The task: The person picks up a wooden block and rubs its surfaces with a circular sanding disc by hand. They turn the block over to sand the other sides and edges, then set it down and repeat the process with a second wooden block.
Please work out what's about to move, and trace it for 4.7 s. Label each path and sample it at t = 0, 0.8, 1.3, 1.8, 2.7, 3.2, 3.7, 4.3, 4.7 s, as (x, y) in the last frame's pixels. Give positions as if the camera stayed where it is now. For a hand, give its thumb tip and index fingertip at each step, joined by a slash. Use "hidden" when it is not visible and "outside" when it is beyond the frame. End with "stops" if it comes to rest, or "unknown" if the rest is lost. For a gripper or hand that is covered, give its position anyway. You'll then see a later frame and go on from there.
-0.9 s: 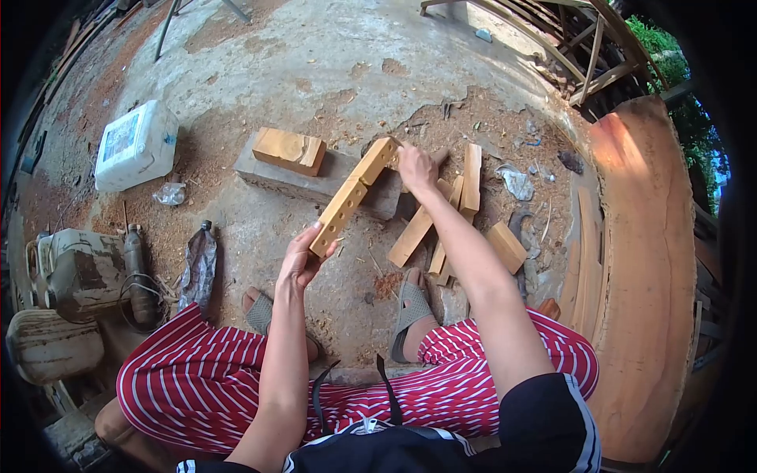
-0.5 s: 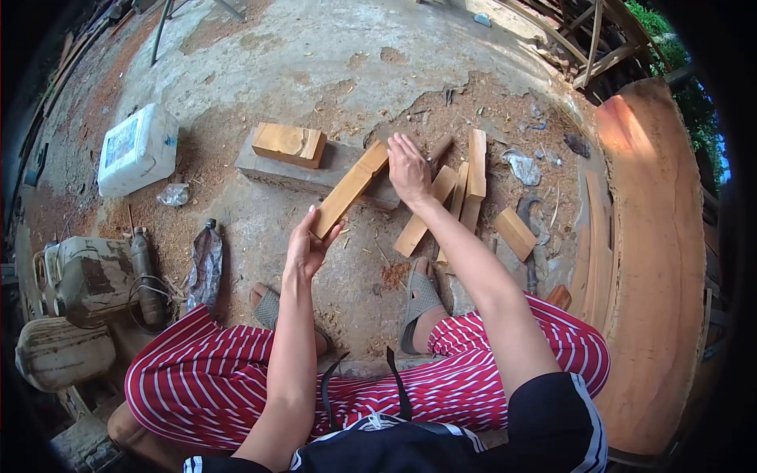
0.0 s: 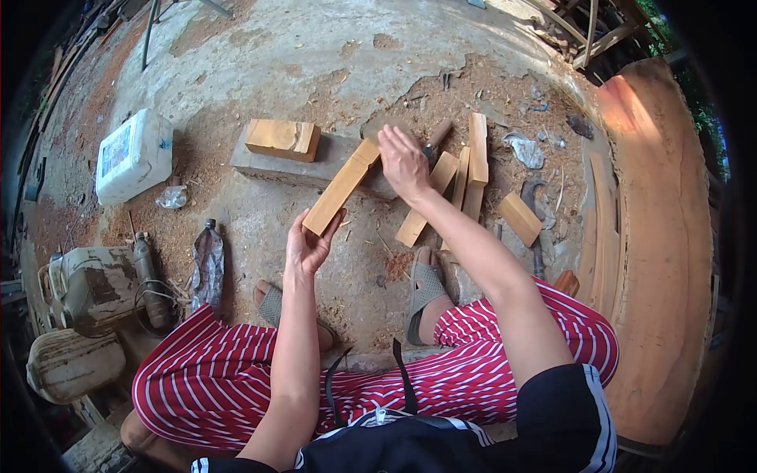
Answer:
yellow notched wooden bar with drilled holes: (343, 186) (362, 166) (360, 171) (360, 166) (357, 164) (363, 167) (371, 165) (478, 176) (486, 178)
round brown sanding disc: (378, 130) (388, 103) (357, 144) (389, 109) (356, 160) (488, 156) (515, 246) stops
left hand: (306, 211)/(327, 205) (345, 213)/(342, 192) (334, 219)/(336, 207) (334, 216)/(339, 209) (343, 220)/(324, 195) (341, 225)/(324, 202) (357, 230)/(342, 210) (431, 216)/(423, 198) (456, 211)/(440, 190)
right hand: (382, 148)/(379, 133) (394, 110)/(394, 112) (366, 161)/(357, 147) (394, 124)/(394, 125) (363, 176)/(352, 163) (505, 163)/(507, 162) (540, 276)/(541, 270) (464, 259)/(482, 246) (453, 254)/(483, 236)

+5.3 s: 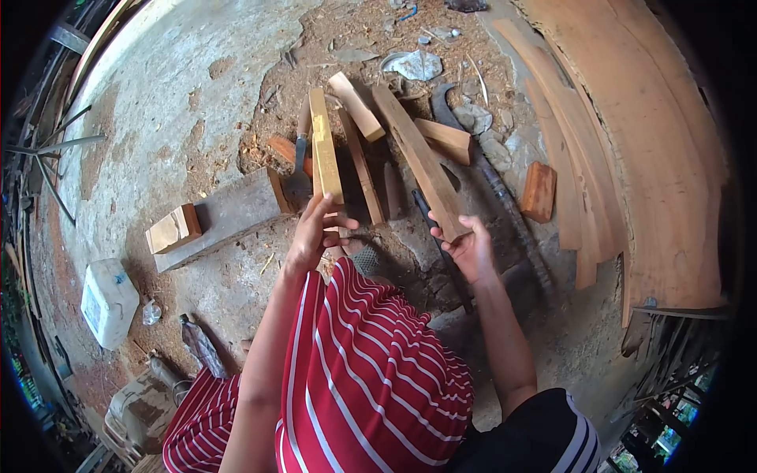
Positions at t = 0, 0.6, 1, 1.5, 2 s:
long brown slotted wooden bar: (420, 162) (420, 177) (408, 174) (405, 176) (404, 164)
short thick wooden block: (174, 228) (174, 228) (172, 230) (231, 177) (359, 138)
left hand: (326, 190)/(338, 197) (192, 215)/(186, 175) (188, 238)/(195, 204) (233, 192)/(264, 168) (348, 184)/(371, 172)
right hand: (465, 216)/(442, 208) (450, 248)/(442, 227) (414, 261)/(433, 231) (417, 249)/(424, 226) (405, 242)/(429, 209)

